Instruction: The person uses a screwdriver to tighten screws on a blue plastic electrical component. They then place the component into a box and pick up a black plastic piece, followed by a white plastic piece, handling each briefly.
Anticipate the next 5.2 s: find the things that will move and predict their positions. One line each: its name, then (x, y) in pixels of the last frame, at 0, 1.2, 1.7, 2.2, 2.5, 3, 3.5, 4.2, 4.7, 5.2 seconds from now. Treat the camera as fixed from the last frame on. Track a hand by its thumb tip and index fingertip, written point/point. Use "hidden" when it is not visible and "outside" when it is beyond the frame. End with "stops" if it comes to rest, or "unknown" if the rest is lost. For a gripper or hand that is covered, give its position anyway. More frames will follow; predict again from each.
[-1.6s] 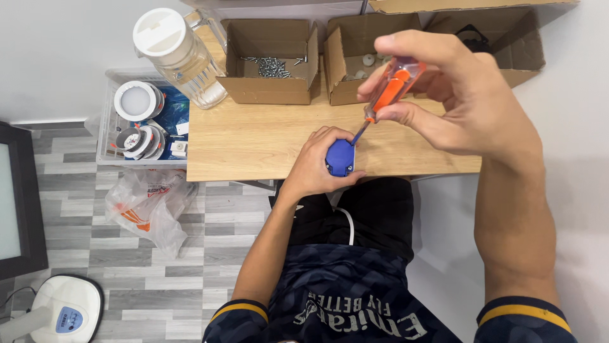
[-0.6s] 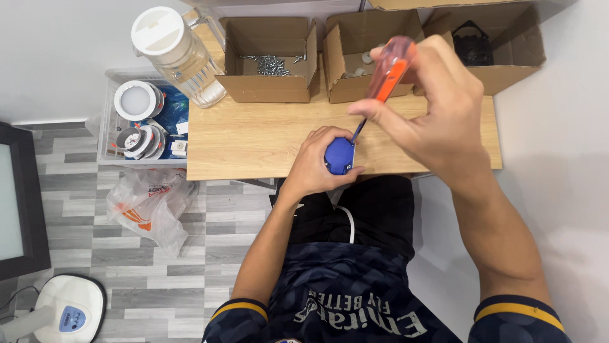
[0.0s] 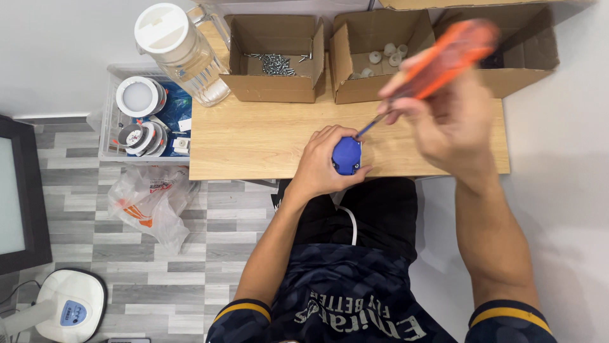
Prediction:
orange-handled screwdriver: (411, 90) (422, 148) stops
assembled blue and white socket: (346, 155) (340, 137) (332, 131) (322, 129) (310, 130) (256, 146) (95, 118) (171, 128) (170, 100) (170, 100)
left hand: (371, 169)/(358, 141) (360, 163)/(324, 112) (333, 145)/(328, 98) (341, 152)/(312, 113) (323, 155)/(300, 115) (231, 131)/(288, 111) (118, 119)/(110, 106) (190, 122)/(174, 127) outside unknown
right hand: (397, 95)/(409, 68) (411, 125)/(405, 120) (411, 127)/(407, 122) (411, 126)/(406, 120) (411, 127)/(406, 121) (410, 127)/(405, 124) (411, 122)/(409, 126) (409, 123)/(407, 124) stops

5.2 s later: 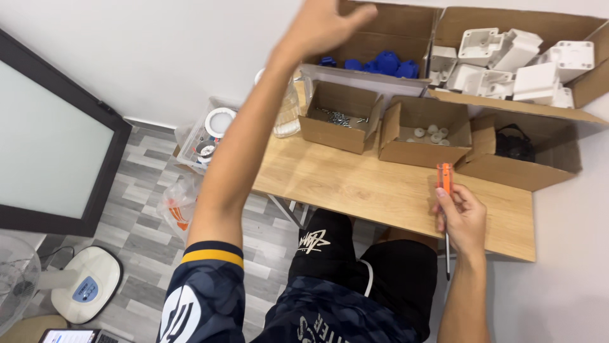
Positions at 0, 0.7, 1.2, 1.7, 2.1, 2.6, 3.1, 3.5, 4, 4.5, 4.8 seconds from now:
orange-handled screwdriver: (445, 213) (438, 214) (437, 212) (430, 211) (437, 197) (438, 191) (442, 188) stops
blue socket cover with black terminal core: (386, 63) (384, 70) (386, 62) (373, 47) (351, 153) (363, 181) (368, 187) (368, 183) (374, 186) (374, 182) (376, 187)
black square gasket: hidden hidden hidden hidden hidden hidden hidden hidden (412, 180) (377, 196) (379, 180)
right hand: (439, 191)/(437, 189) (430, 197)/(428, 191) (429, 195)/(428, 189) (416, 198)/(417, 184) (418, 199)/(420, 182) (417, 194)/(418, 180) (511, 138)/(516, 133) (521, 140)/(520, 136) (428, 187)/(428, 180) (392, 196)/(386, 189) (387, 197)/(389, 187)

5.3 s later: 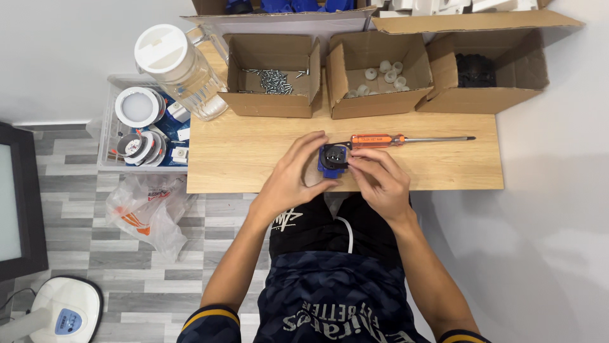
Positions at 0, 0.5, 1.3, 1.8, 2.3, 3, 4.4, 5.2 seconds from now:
blue socket cover with black terminal core: (333, 160) (336, 160) (338, 163) (335, 163) (335, 161) (337, 164) (339, 168) (353, 169)
black square gasket: (336, 154) (337, 153) (337, 157) (335, 158) (335, 156) (337, 160) (340, 169) (353, 172)
left hand: (336, 182)/(329, 136) (338, 174)/(333, 147) (332, 168)/(332, 160) (335, 180)/(321, 149) (334, 179)/(325, 147) (328, 173)/(330, 167) (338, 183)/(334, 162) (342, 167)/(349, 160)
right hand: (348, 163)/(346, 160) (349, 162)/(346, 159) (348, 163)/(345, 160) (349, 162)/(345, 160) (348, 161)/(343, 159) (346, 167)/(346, 167) (357, 156)/(349, 145) (365, 161)/(363, 156)

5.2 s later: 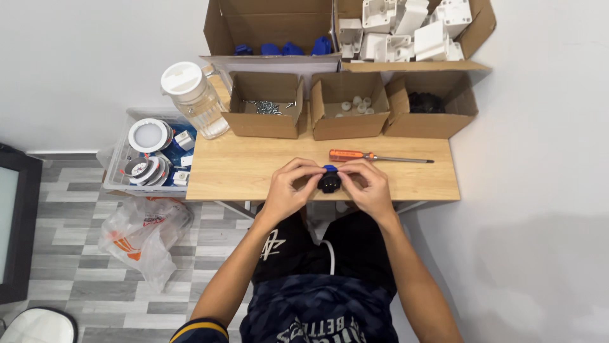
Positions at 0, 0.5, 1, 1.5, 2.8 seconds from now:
blue socket cover with black terminal core: (329, 179) (333, 172) (322, 166) (316, 164) (284, 171)
black square gasket: (329, 181) (334, 174) (323, 167) (317, 164) (286, 170)
white plastic socket housing: (379, 13) (379, 13) (379, 13) (380, 17) (323, 179)
left hand: (320, 176)/(326, 170) (334, 190)/(334, 155) (318, 182)/(323, 150) (321, 180)/(315, 151) (293, 185)/(278, 153)
right hand: (340, 173)/(338, 168) (347, 167)/(346, 162) (383, 81)/(398, 63) (379, 34)/outside (320, 189)/(327, 162)

